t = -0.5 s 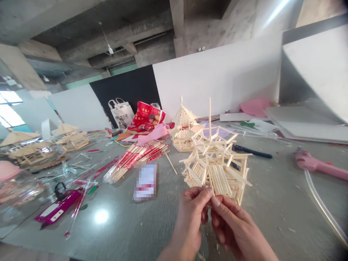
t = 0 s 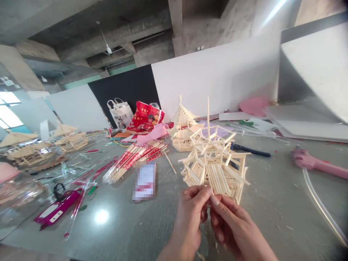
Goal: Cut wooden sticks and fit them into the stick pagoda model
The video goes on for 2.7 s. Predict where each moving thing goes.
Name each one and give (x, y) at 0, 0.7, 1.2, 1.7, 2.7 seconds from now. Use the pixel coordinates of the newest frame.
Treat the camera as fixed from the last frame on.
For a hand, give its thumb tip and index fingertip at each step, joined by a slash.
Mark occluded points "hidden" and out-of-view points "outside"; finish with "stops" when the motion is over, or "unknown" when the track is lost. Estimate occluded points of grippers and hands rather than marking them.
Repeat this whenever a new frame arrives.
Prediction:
short wooden stick: (210, 186) (210, 186) (210, 185) (210, 186) outside
left hand: (210, 187)/(210, 201) (211, 187)/(212, 202) (211, 187)/(212, 202) (211, 188)/(213, 201) outside
right hand: (213, 198)/(211, 211) (216, 196)/(213, 206) (215, 196)/(213, 207) (214, 196)/(213, 207) outside

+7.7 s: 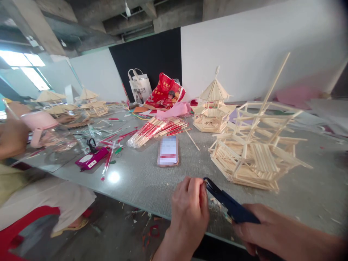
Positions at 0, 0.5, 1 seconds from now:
left hand: (200, 187)/(205, 188) (199, 186)/(204, 187) (200, 180)/(201, 172)

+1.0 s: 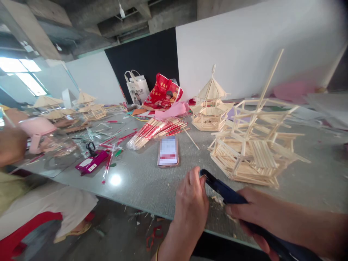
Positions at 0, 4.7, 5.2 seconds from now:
left hand: (201, 179)/(202, 171) (255, 159)/(250, 174) (253, 161)/(248, 174)

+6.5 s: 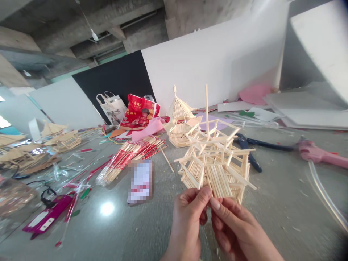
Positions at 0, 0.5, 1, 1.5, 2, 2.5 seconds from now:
right hand: (213, 199)/(216, 217) (212, 198)/(215, 216) (214, 200)/(214, 216) (217, 205)/(213, 216) unknown

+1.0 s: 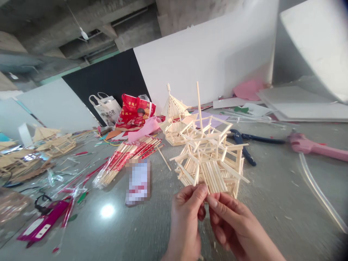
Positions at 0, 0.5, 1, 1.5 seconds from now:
left hand: (203, 185)/(206, 200) (204, 186)/(205, 201) (205, 188)/(204, 207) (205, 185)/(204, 200)

